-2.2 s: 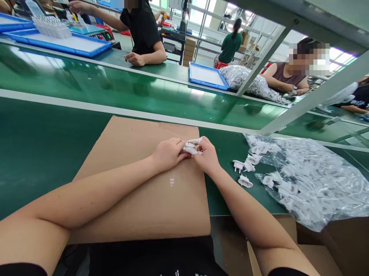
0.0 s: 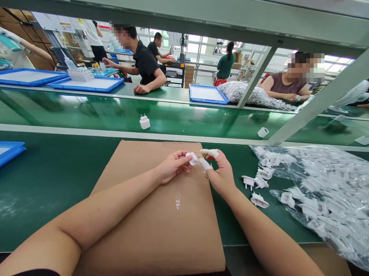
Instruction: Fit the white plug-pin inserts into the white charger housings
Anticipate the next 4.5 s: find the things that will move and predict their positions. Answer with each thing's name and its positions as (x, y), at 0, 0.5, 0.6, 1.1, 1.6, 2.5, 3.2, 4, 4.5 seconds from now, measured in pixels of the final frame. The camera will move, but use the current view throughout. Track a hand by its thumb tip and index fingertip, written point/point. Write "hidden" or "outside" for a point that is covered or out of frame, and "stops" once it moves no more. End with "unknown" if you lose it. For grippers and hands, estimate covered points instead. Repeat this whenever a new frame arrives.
white plug-pin insert: (192, 159) (197, 165) (196, 163) (195, 162) (198, 169) (192, 165) (191, 167) (193, 169) (189, 166)
left hand: (194, 157)/(193, 157) (190, 151)/(190, 152) (189, 150)/(190, 152) (187, 150)/(190, 153) (185, 149)/(189, 152) stops
right hand: (202, 161)/(201, 152) (205, 161)/(202, 161) (205, 162)/(202, 161) (205, 166)/(199, 162) (205, 166)/(198, 163) stops

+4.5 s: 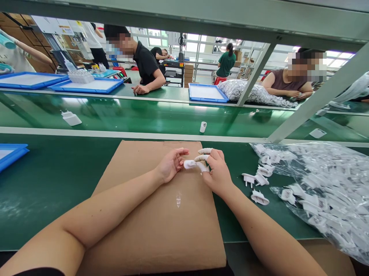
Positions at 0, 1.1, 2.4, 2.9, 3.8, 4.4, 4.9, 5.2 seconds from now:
white charger housing: (203, 126) (203, 126) (182, 135) (187, 176) (169, 172) (180, 178) (177, 185) (178, 188)
white plug-pin insert: (189, 164) (222, 176) (227, 167) (199, 180) (153, 174) (176, 179) (174, 186) (176, 191)
handful of white plug-pin inserts: (254, 187) (254, 187) (254, 187) (254, 187) (254, 187) (254, 187) (254, 187) (232, 169)
left hand: (184, 150)/(188, 151) (181, 148)/(180, 150) (182, 140)/(176, 133) (195, 177)/(189, 160) (193, 176)/(190, 170) (192, 175)/(188, 169) (188, 176)/(189, 165) (188, 176)/(190, 164)
right hand: (204, 167)/(196, 162) (200, 173)/(195, 170) (199, 160)/(197, 156) (201, 162)/(202, 153) (197, 172)/(187, 166) (194, 172)/(188, 164) (243, 195)/(256, 174) (227, 171)/(232, 160)

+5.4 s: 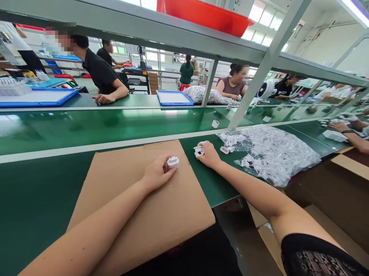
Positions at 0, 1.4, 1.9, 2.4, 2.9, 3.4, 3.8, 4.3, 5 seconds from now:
white charger housing: (172, 163) hidden (166, 122) stops
white charger housing: (215, 124) (215, 124) (215, 124) (215, 124) (215, 124) (194, 134) (187, 153) (178, 157) (174, 156)
white plug-pin insert: (173, 159) hidden (166, 118) stops
handful of white plug-pin inserts: (199, 151) (209, 144) (206, 143) (199, 150) (195, 156) (203, 155) (201, 155) (197, 154) (185, 159)
right hand: (198, 154)/(198, 147) (207, 140)/(206, 137) (205, 142)/(202, 137) (202, 153)/(196, 148) (201, 158)/(194, 156) (198, 151)/(196, 147) (197, 153)/(196, 145) (192, 152)/(191, 148) (189, 157)/(178, 154)

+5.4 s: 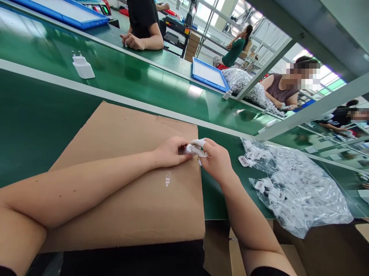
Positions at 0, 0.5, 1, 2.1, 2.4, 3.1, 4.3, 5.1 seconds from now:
white charger housing: (189, 150) (191, 151) (195, 150) (204, 151) (207, 154) (198, 137) (182, 91) (182, 91)
white charger housing: (255, 126) (255, 126) (255, 126) (255, 126) (255, 126) (255, 126) (255, 126) (233, 116)
handful of white plug-pin inserts: (198, 155) (197, 155) hidden (200, 166) (199, 168) (210, 155) (210, 149) (207, 147)
left hand: (193, 155)/(192, 152) (195, 156)/(196, 146) (193, 155)/(186, 145) (201, 153)/(197, 153) (202, 156)/(198, 154) (194, 138)/(187, 132) (178, 119)/(180, 111) (205, 119)/(209, 110)
right hand: (202, 152)/(192, 144) (201, 152)/(192, 146) (200, 152)/(191, 144) (199, 157)/(198, 139) (199, 160)/(199, 141) (212, 141)/(213, 131) (210, 154)/(208, 146) (208, 152)/(205, 144)

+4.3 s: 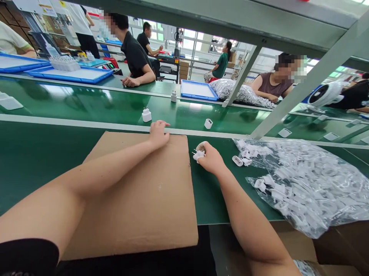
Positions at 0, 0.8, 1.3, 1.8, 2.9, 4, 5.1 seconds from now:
white charger housing: (208, 123) (205, 121) (197, 122) (179, 157) (168, 156) (173, 150) (252, 157)
handful of white plug-pin inserts: (198, 155) (196, 153) (197, 151) (197, 147) (181, 159) (176, 148) (175, 136)
left hand: (168, 133)/(169, 126) (195, 128)/(197, 120) (191, 125)/(190, 122) (184, 159)/(185, 154) (182, 165)/(184, 156) (178, 160)/(181, 155) (186, 154)/(180, 149)
right hand: (199, 159)/(196, 152) (197, 158)/(193, 151) (195, 152)/(193, 148) (197, 149)/(196, 143) (181, 161)/(182, 157) (183, 166)/(178, 149) (178, 160)/(184, 141)

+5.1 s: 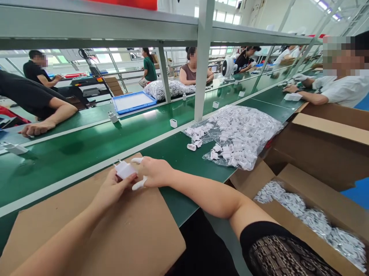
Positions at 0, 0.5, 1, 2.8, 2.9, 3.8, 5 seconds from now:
white charger housing: (125, 170) (100, 165) (75, 161) hidden hidden hidden hidden
white charger housing: (173, 123) (173, 123) (173, 123) (173, 123) (173, 123) (173, 123) (81, 161)
handful of white plug-pin inserts: (119, 165) (94, 162) (69, 159) hidden hidden hidden hidden
right hand: (136, 185)/(134, 163) (165, 145)/(174, 138) (172, 145)/(181, 138) (200, 145)/(203, 140) (199, 145)/(202, 140) (205, 149)/(204, 142) (154, 176)/(149, 176)

